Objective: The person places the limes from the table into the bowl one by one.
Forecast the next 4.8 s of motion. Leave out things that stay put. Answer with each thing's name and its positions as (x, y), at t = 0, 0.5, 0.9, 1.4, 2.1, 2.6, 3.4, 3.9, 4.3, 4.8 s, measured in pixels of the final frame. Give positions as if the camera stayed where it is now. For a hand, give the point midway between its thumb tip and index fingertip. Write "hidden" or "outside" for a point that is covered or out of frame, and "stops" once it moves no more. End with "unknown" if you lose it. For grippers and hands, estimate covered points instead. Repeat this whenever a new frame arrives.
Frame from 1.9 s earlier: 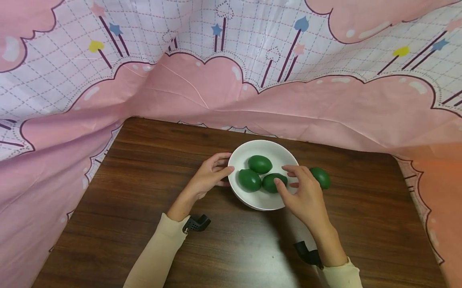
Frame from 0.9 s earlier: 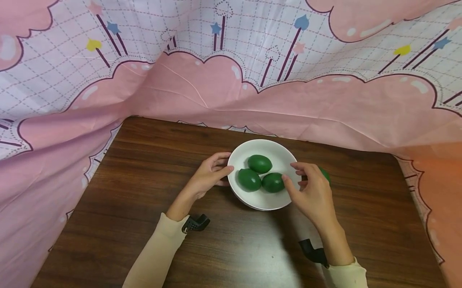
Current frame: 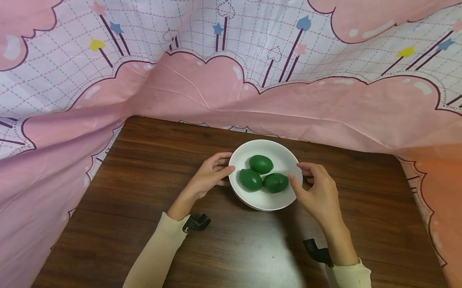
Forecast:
right hand: (296, 171) (299, 172) (298, 172) (301, 171) (301, 172) (300, 172) (300, 170) (301, 170) (303, 170) (308, 168)

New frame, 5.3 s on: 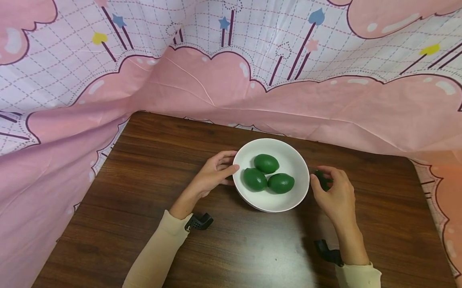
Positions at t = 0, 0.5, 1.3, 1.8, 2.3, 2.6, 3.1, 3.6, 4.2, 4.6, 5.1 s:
right hand: (316, 172) (319, 173) (322, 171) (325, 173) (325, 173) (326, 173) (326, 175) stops

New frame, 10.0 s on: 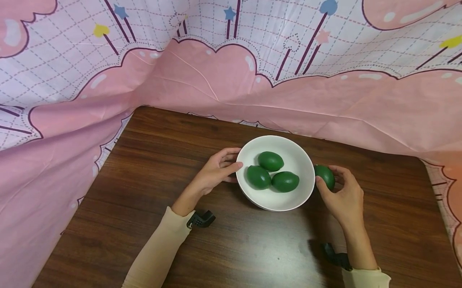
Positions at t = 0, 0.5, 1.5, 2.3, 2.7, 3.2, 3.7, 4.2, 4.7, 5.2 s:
green lime: (324, 177) (324, 177) (327, 176) (328, 175) (328, 174) (326, 174) (322, 173) (319, 172) (315, 173) (312, 174)
right hand: (324, 172) (325, 172) (330, 172) (331, 170) (330, 169) (328, 169) (326, 168) (321, 167) (318, 167) (314, 168)

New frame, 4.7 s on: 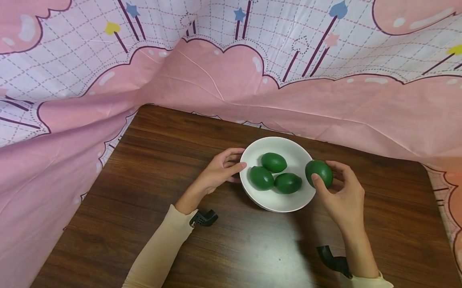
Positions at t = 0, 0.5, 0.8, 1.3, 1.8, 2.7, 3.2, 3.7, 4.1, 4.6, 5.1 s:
green lime: (319, 174) (316, 176) (315, 176) (312, 176) (310, 176) (306, 176) (303, 177) (298, 179) (297, 180) (295, 181) (292, 183)
right hand: (322, 169) (318, 170) (317, 171) (315, 171) (311, 171) (307, 171) (305, 173) (300, 174) (298, 175) (296, 177) (293, 178)

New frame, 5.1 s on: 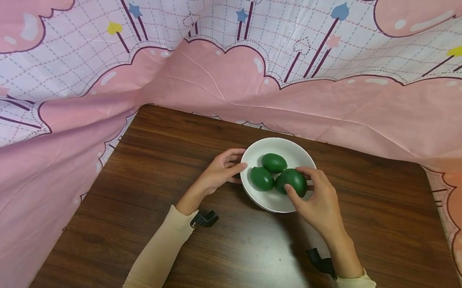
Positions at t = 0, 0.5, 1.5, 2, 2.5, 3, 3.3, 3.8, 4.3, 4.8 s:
green lime: (292, 183) (291, 185) (289, 187) (286, 188) (275, 196) stops
right hand: (294, 178) (292, 181) (286, 186) (284, 188) (285, 188) (288, 185) (288, 184) (294, 180) (303, 177) (310, 175)

